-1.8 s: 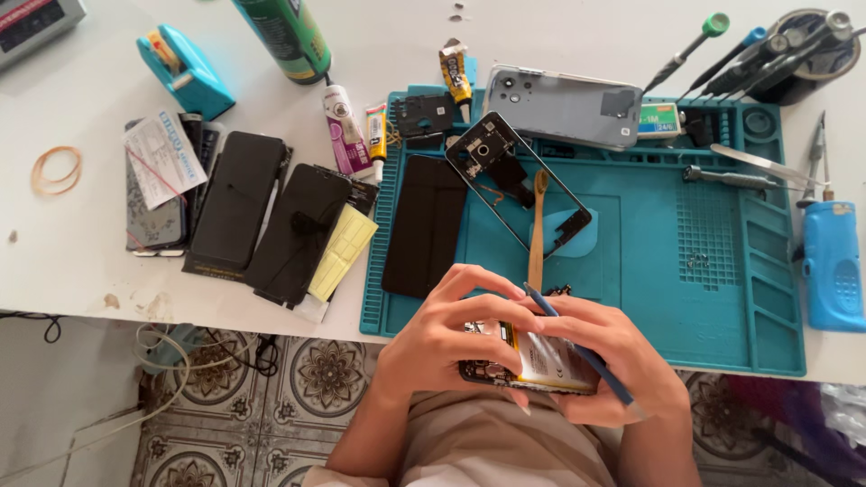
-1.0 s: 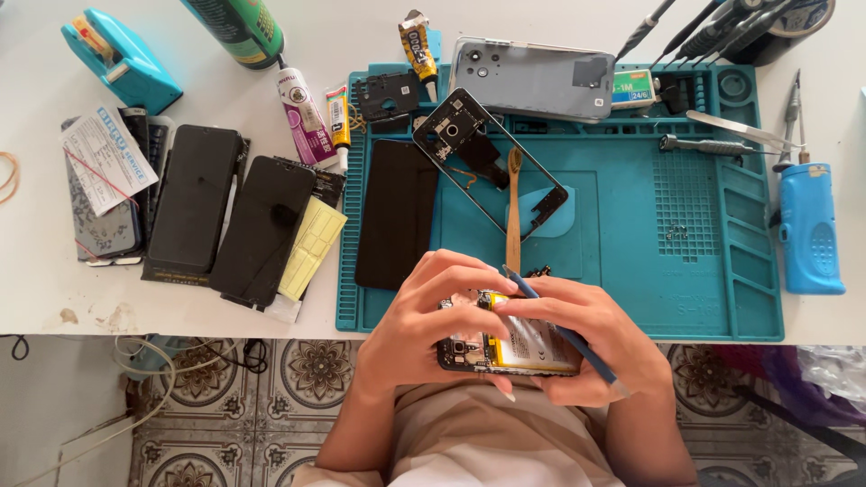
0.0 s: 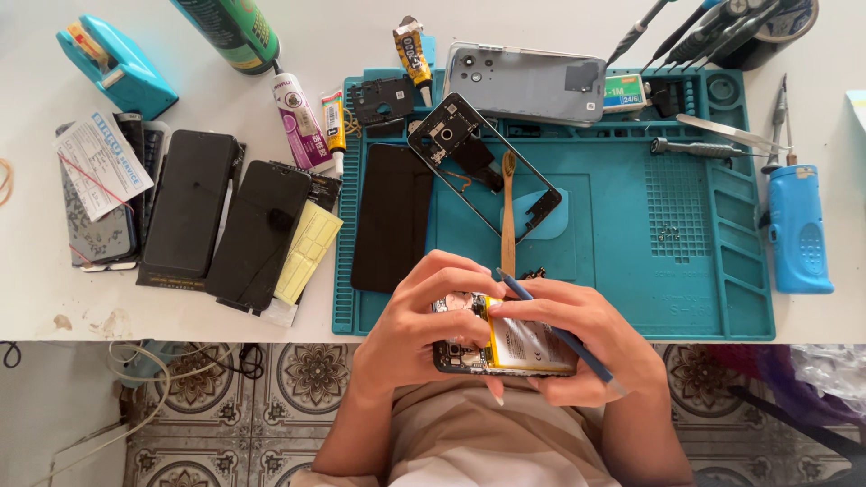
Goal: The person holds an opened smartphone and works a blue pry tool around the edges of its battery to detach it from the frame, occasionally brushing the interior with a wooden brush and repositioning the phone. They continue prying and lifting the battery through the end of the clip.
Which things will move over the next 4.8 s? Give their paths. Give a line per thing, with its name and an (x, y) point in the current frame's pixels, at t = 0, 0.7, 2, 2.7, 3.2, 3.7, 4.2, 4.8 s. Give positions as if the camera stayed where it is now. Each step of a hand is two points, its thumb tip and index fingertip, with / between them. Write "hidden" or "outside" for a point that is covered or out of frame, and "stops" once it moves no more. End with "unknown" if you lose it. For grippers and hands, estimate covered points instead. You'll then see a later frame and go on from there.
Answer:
left hand: (502, 386)/(478, 339) (491, 322)/(475, 287) (478, 318)/(477, 289) (474, 308)/(474, 295) (475, 313)/(471, 297) (477, 311)/(468, 291) (475, 310)/(463, 291) (472, 302)/(469, 280)

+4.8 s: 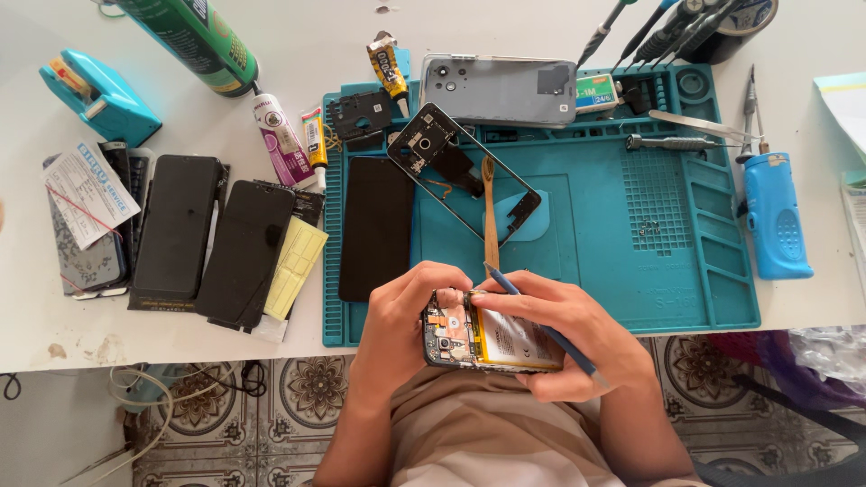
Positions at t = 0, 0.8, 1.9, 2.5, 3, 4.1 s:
opened smartphone with yellow-edged battery: (494, 330) (493, 336) (493, 339) (494, 354) (493, 342) (492, 346)
left hand: (464, 307)/(459, 285) (468, 316)/(460, 295) (467, 321)/(467, 297) (466, 334)/(462, 320) (463, 317)/(445, 302) (465, 335)/(461, 312)
right hand: (534, 382)/(478, 299) (535, 387)/(478, 306) (536, 386)/(478, 304) (549, 395)/(482, 308) (541, 389)/(478, 308) (542, 391)/(478, 310)

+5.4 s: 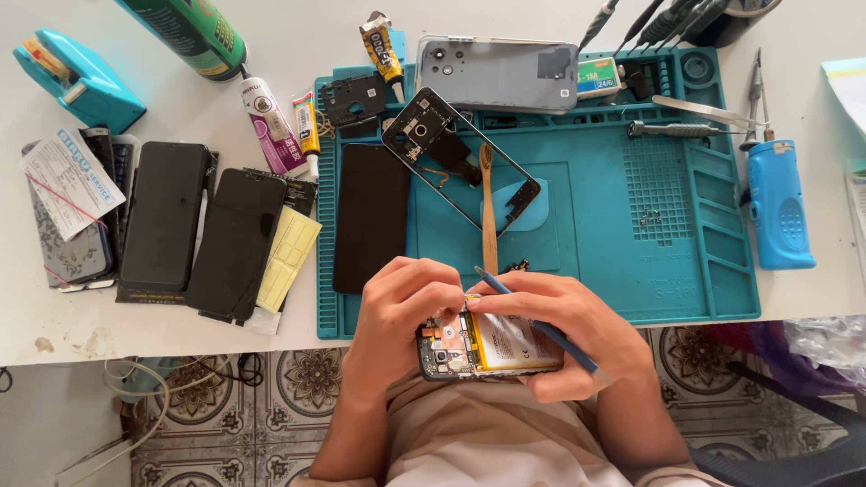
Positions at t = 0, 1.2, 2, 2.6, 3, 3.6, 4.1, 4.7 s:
opened smartphone with yellow-edged battery: (489, 338) (490, 335) (514, 261) (423, 243) (440, 214) (441, 224) stops
blue pry tool: (540, 323) (541, 323) (574, 296) (546, 212) (601, 227) (566, 305) (627, 284) (717, 284)
phone midframe with black camera plate: (460, 162) (460, 162) (460, 162) (471, 151) (526, 95) (436, 203) (501, 139) (737, 55)
wooden toothbrush: (489, 214) (489, 214) (489, 214) (513, 225) (516, 230) (515, 217) (572, 184) (562, 209)
left hand: (463, 321)/(457, 302) (463, 320)/(460, 301) (512, 385)/(458, 244) (386, 262)/(429, 201) (411, 226)/(433, 180) (377, 243)/(431, 176) (398, 245)/(446, 185) (435, 248)/(446, 186)
right hand: (538, 387)/(474, 303) (540, 383)/(487, 299) (516, 315)/(515, 236) (531, 175)/(538, 153) (571, 156)/(579, 149) (511, 237)/(526, 241) (560, 202)/(586, 222) (656, 199)/(666, 203)

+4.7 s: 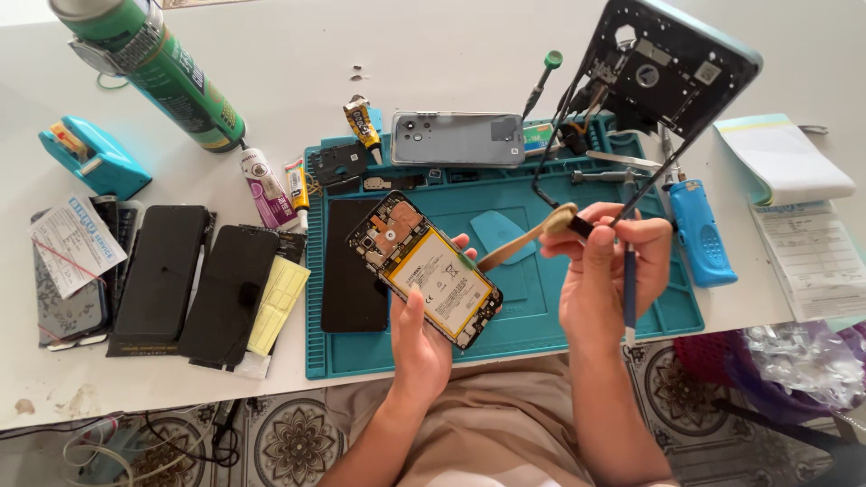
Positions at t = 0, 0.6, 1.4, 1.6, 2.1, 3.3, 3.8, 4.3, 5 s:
opened smartphone with yellow-edged battery: (425, 269) (424, 269) (387, 280) (391, 277) (411, 272) (436, 271) stops
blue pry tool: (629, 271) (659, 206) (555, 225) (510, 212) stops
phone midframe with black camera plate: (643, 115) (625, 28) (411, 238) (426, 234) (456, 239) (462, 248) stops
wooden toothbrush: (521, 241) (520, 226) (575, 266) stops
left hand: (414, 289)/(422, 235) (416, 285)/(421, 234) (417, 280)/(407, 247) (427, 281)/(413, 247) (388, 292)/(419, 250) (439, 303)/(434, 236) (438, 302)/(428, 234) (440, 303)/(432, 235) (443, 303)/(437, 239)
right hand: (602, 232)/(612, 236) (622, 149)/(629, 155) (488, 281)/(543, 186) (489, 294)/(541, 184) (454, 292)/(471, 218) (467, 308)/(454, 279) (477, 307)/(457, 274) (473, 311)/(454, 280) (477, 311)/(449, 277)

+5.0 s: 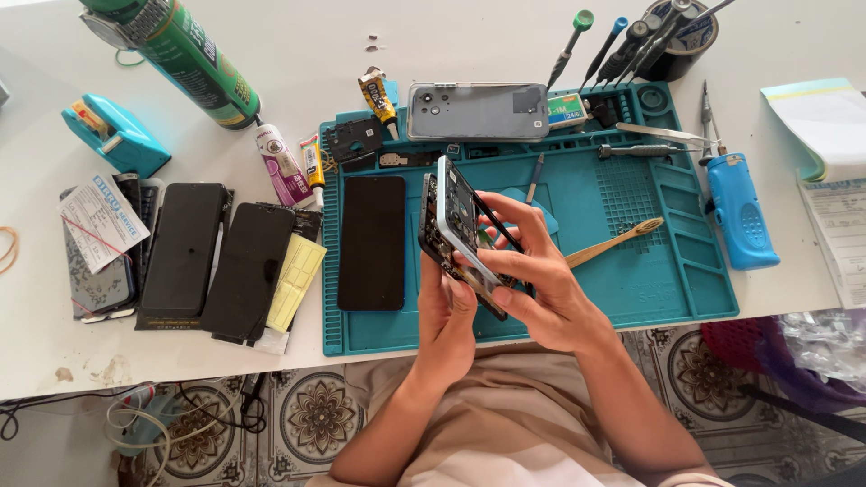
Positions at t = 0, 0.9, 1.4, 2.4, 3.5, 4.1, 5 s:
opened smartphone with yellow-edged battery: (455, 253) (471, 246) (440, 250) (462, 251) (404, 253) (421, 237) (354, 245)
phone midframe with black camera plate: (482, 230) (478, 236) (462, 242) (463, 244) (404, 252) (421, 236) (354, 244)
left hand: (460, 284)/(455, 218) (469, 286)/(451, 218) (449, 293)/(433, 228) (461, 299)/(449, 235) (404, 301)/(398, 262) (441, 272)/(423, 238) (383, 279)/(355, 251)
right hand: (495, 292)/(466, 257) (485, 295)/(471, 252) (474, 303)/(483, 219) (470, 314)/(466, 235) (508, 244)/(497, 258) (519, 235)/(520, 257) (524, 250)/(526, 228)

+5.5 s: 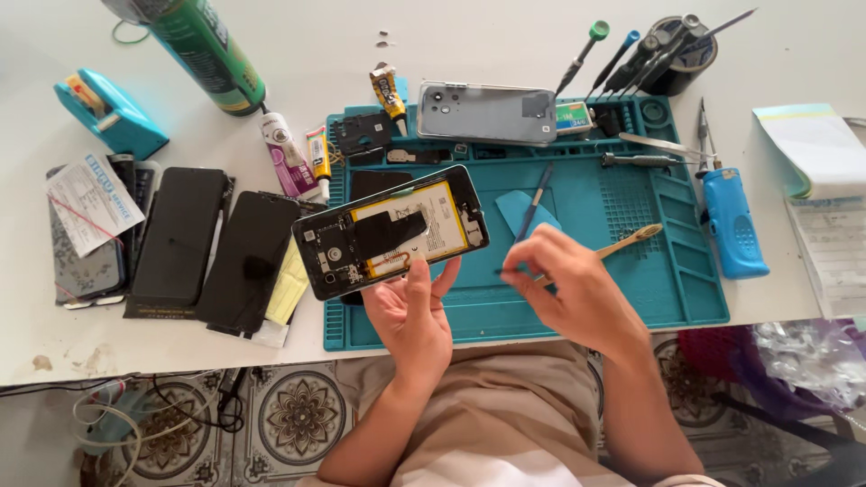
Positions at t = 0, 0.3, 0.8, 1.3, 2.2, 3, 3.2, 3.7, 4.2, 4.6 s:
opened smartphone with yellow-edged battery: (391, 233) (406, 233) (424, 235) (424, 236) (423, 238) (429, 246) (429, 247) (433, 246) (428, 244) (426, 243)
phone midframe with black camera plate: (391, 231) (406, 231) (424, 234) (424, 234) (423, 237) (429, 244) (429, 245) (433, 245) (428, 242) (426, 242)
small black phone component: (507, 272) (528, 255) (528, 247) (529, 242) (540, 243) (534, 246) (529, 250) (516, 265) stops
left hand: (419, 262)/(387, 231) (430, 262)/(402, 233) (461, 270)/(432, 236) (460, 271)/(431, 235) (470, 277)/(436, 235) (467, 292)/(428, 245) stops
right hand: (512, 280)/(518, 268) (527, 263)/(537, 256) (529, 255)/(545, 230) (534, 248)/(537, 228) (559, 239)/(556, 234) (545, 243)/(537, 234) (546, 248)/(537, 243) (522, 270)/(526, 250) (511, 275)/(520, 243) (511, 281)/(516, 251)

